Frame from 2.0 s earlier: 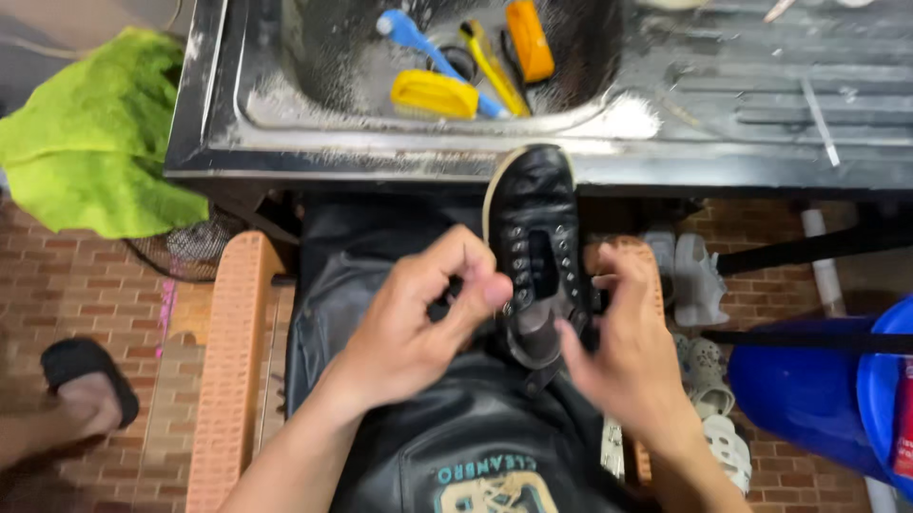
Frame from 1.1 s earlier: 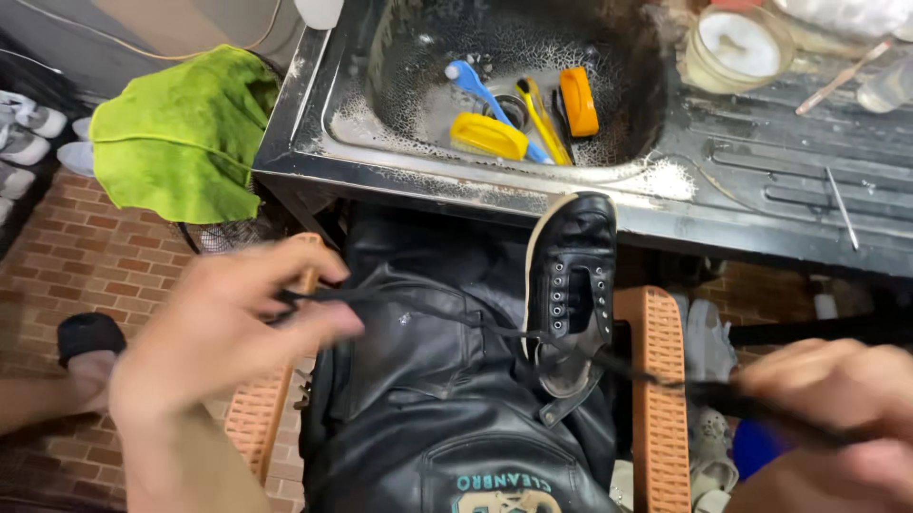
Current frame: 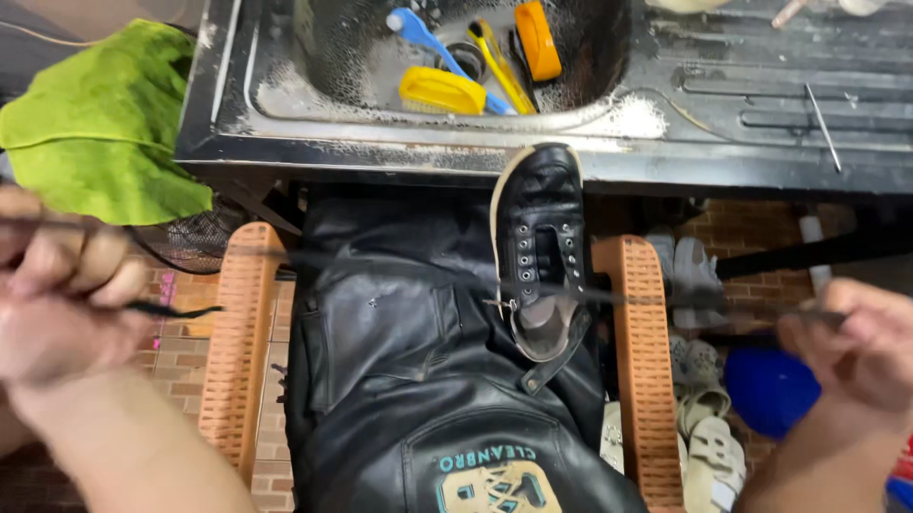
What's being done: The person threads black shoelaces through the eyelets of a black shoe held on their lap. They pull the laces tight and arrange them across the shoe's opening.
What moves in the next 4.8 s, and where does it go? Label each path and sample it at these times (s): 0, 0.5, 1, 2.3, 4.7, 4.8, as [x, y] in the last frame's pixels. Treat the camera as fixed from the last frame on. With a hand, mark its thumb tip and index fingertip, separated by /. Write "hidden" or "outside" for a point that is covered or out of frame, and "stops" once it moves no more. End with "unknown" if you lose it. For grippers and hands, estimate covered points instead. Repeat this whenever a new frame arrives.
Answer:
black shoelace: [456, 281] [654, 228] [605, 225] [579, 226] [372, 354] [416, 328]
left hand: [20, 217]/[17, 238] [494, 220]/[403, 131] [550, 261]/[540, 191] [563, 225]/[549, 220] [158, 375]/[130, 405] [210, 420]/[199, 439]
right hand: [851, 320]/[843, 346] [842, 245]/outside [594, 234]/[622, 228] [579, 243]/[571, 217] [553, 249]/[549, 244] [560, 256]/[558, 263]

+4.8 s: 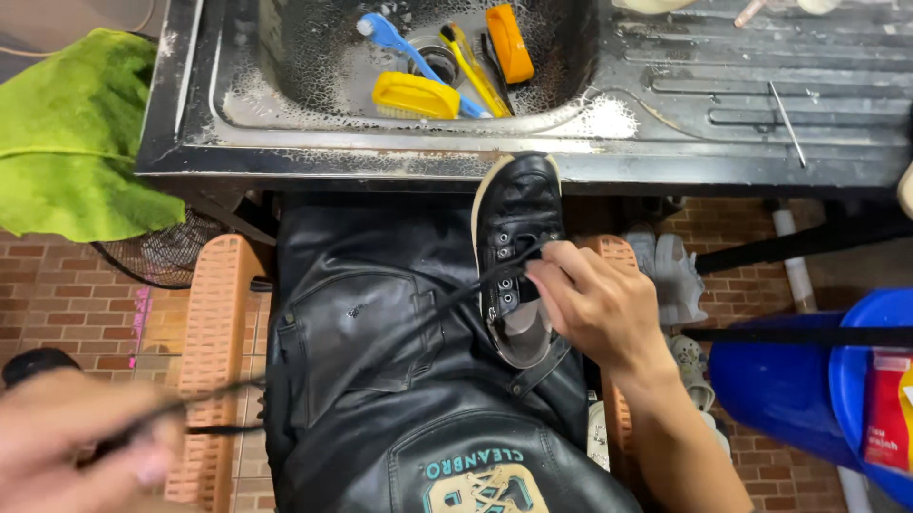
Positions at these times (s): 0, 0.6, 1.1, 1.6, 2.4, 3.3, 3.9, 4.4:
black shoelace: [392, 342] [343, 236] [431, 316] [407, 230] [462, 256] [495, 238] stops
left hand: [176, 448]/[166, 467] [213, 255]/[232, 207] [362, 239]/[368, 178] [317, 238]/[294, 216] [466, 267]/[484, 251] [453, 223]/[471, 238] [483, 231]/[486, 230] [479, 252]/[484, 219]
right hand: [537, 264]/[535, 272] [555, 325]/[540, 312] [449, 401]/[443, 343] [501, 334]/[549, 361] [526, 246]/[507, 220] [504, 239]/[506, 239] [500, 233]/[501, 236] [509, 222]/[511, 239]

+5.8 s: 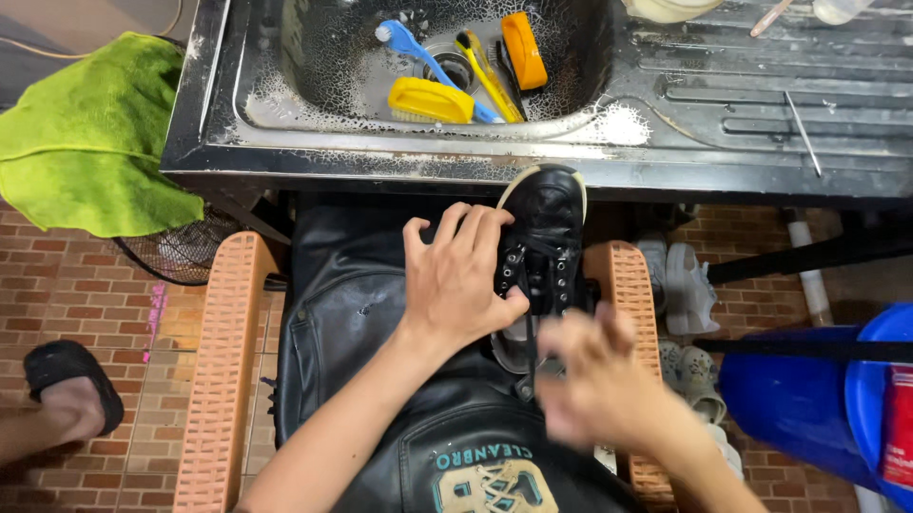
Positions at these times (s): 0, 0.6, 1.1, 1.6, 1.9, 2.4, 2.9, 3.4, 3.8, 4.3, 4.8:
black shoelace: [531, 285] [543, 300] [544, 311] [562, 340] [557, 309] [558, 311] [530, 316] [512, 300] stops
left hand: [518, 288]/[507, 223] [537, 345]/[548, 342] [495, 346]/[510, 353] [494, 331]/[489, 342] [540, 320]/[542, 324] [559, 332]/[552, 319] [517, 406]/[508, 410] [479, 369]/[480, 371] [479, 367]/[478, 366] [485, 370]/[480, 368] [486, 371]/[481, 369]
right hand: [559, 395]/[563, 389] [570, 403]/[556, 386] [573, 398]/[551, 390] [587, 309]/[579, 306] [578, 323]/[576, 319] [564, 318]/[566, 326] [552, 399]/[543, 377] [573, 361]/[545, 303] [566, 362]/[537, 308] stops

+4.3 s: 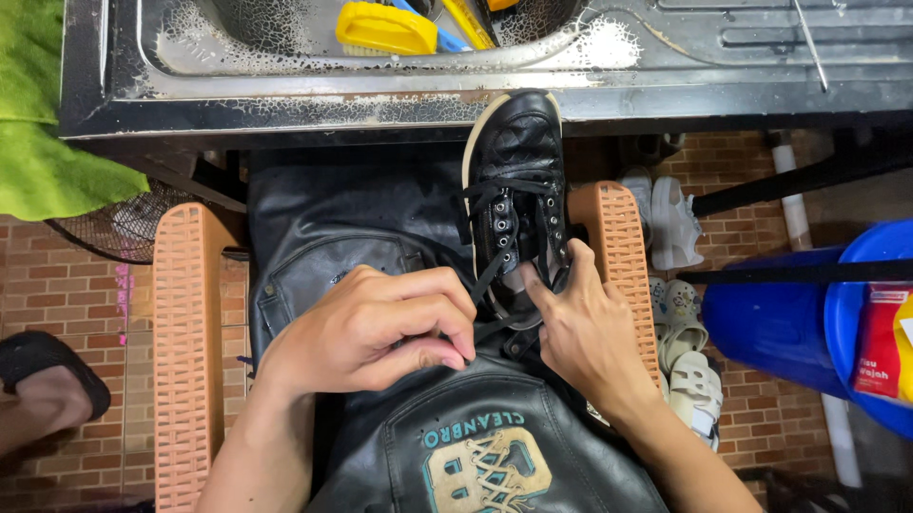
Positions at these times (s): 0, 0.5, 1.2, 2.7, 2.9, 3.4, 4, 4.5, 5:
black leather sneaker: [515, 207] [515, 207] [518, 205] [506, 108] stops
black shoelace: [491, 271] [491, 271] [504, 268] [508, 66] [518, 61] [522, 62] [523, 61] [523, 65] [518, 59]
thin metal rod: [810, 43] [810, 43] [810, 43] [855, 34] [621, 196] [583, 183] [575, 183] [576, 194] [571, 192]
left hand: [466, 354]/[461, 350] [468, 355]/[463, 351] [466, 303]/[463, 310] [483, 148]/[490, 97] [487, 140]/[491, 91] [487, 127]/[493, 81] stops
right hand: [553, 317]/[523, 262] [554, 314]/[525, 260] [564, 326]/[531, 282] [872, 15]/[854, 26] [576, 192]/[590, 198] [548, 176]/[570, 192] [546, 176]/[572, 201] [545, 179]/[576, 211] [540, 183]/[572, 213]

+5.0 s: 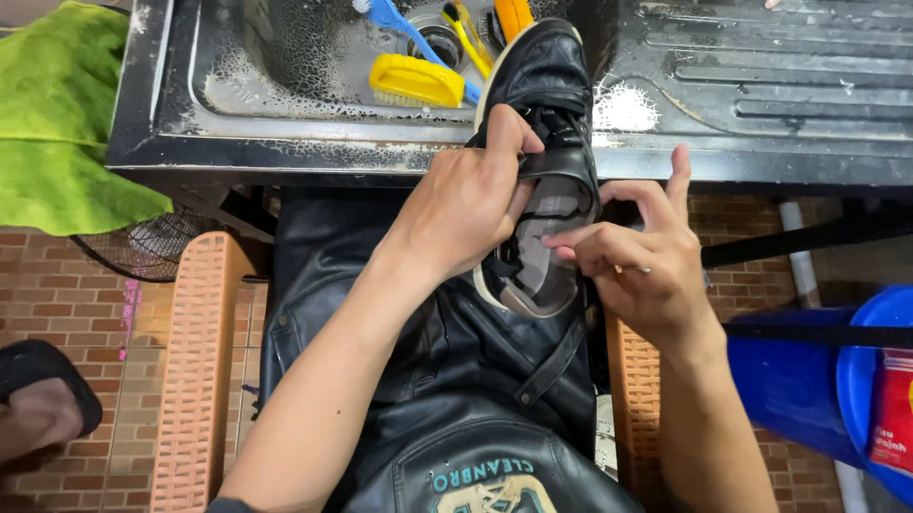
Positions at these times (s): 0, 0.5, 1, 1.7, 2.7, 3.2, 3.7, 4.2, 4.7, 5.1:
black leather sneaker: [539, 165] [549, 165] [547, 172] [557, 234] [535, 265] [535, 265] [530, 256] [531, 254] [524, 246] [538, 257]
black shoelace: [551, 123] [549, 131] [532, 146] [541, 224] [558, 332] [581, 301] [556, 342] [570, 350] [585, 353] [572, 332]
thin metal rod: [602, 256] [876, 129] [791, 109] [831, 93] stops
left hand: [519, 183]/[527, 141] [516, 206]/[526, 165] [499, 223]/[508, 180] [524, 290]/[530, 264] [567, 405]/[556, 418] [493, 321]/[498, 327] [533, 330]/[511, 311] [505, 316]/[514, 304] [544, 338]/[546, 306] [502, 349]/[537, 348]
right hand: [565, 238]/[595, 270] [844, 137]/[848, 134] [819, 103]/[804, 105] [565, 304]/[596, 264] [551, 387]/[559, 362] [586, 324]/[649, 311] [572, 337]/[582, 334] [566, 340]/[604, 352] [610, 286]/[626, 361] [598, 362]/[639, 382]

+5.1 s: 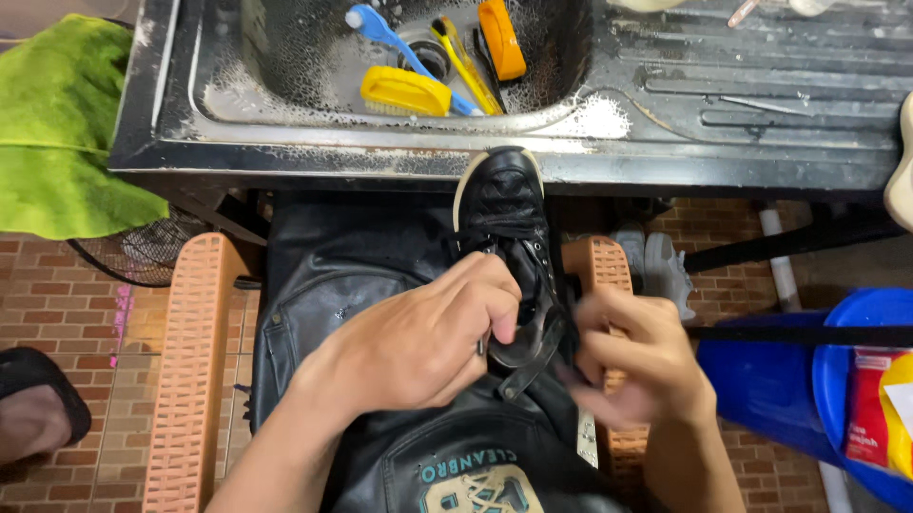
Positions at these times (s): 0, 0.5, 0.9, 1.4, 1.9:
black leather sneaker: [508, 251] [498, 257] [474, 253] stops
black shoelace: [542, 321] [553, 273] [551, 377] [534, 305] [550, 310]
left hand: [477, 336]/[506, 331] [529, 298]/[486, 256] [467, 352]/[489, 347] [548, 328]/[540, 275] [553, 338]/[531, 304]
right hand: [568, 350]/[606, 368] [592, 281]/[598, 272] [600, 348]/[613, 361] [561, 343]/[581, 275] [570, 306]/[560, 316]

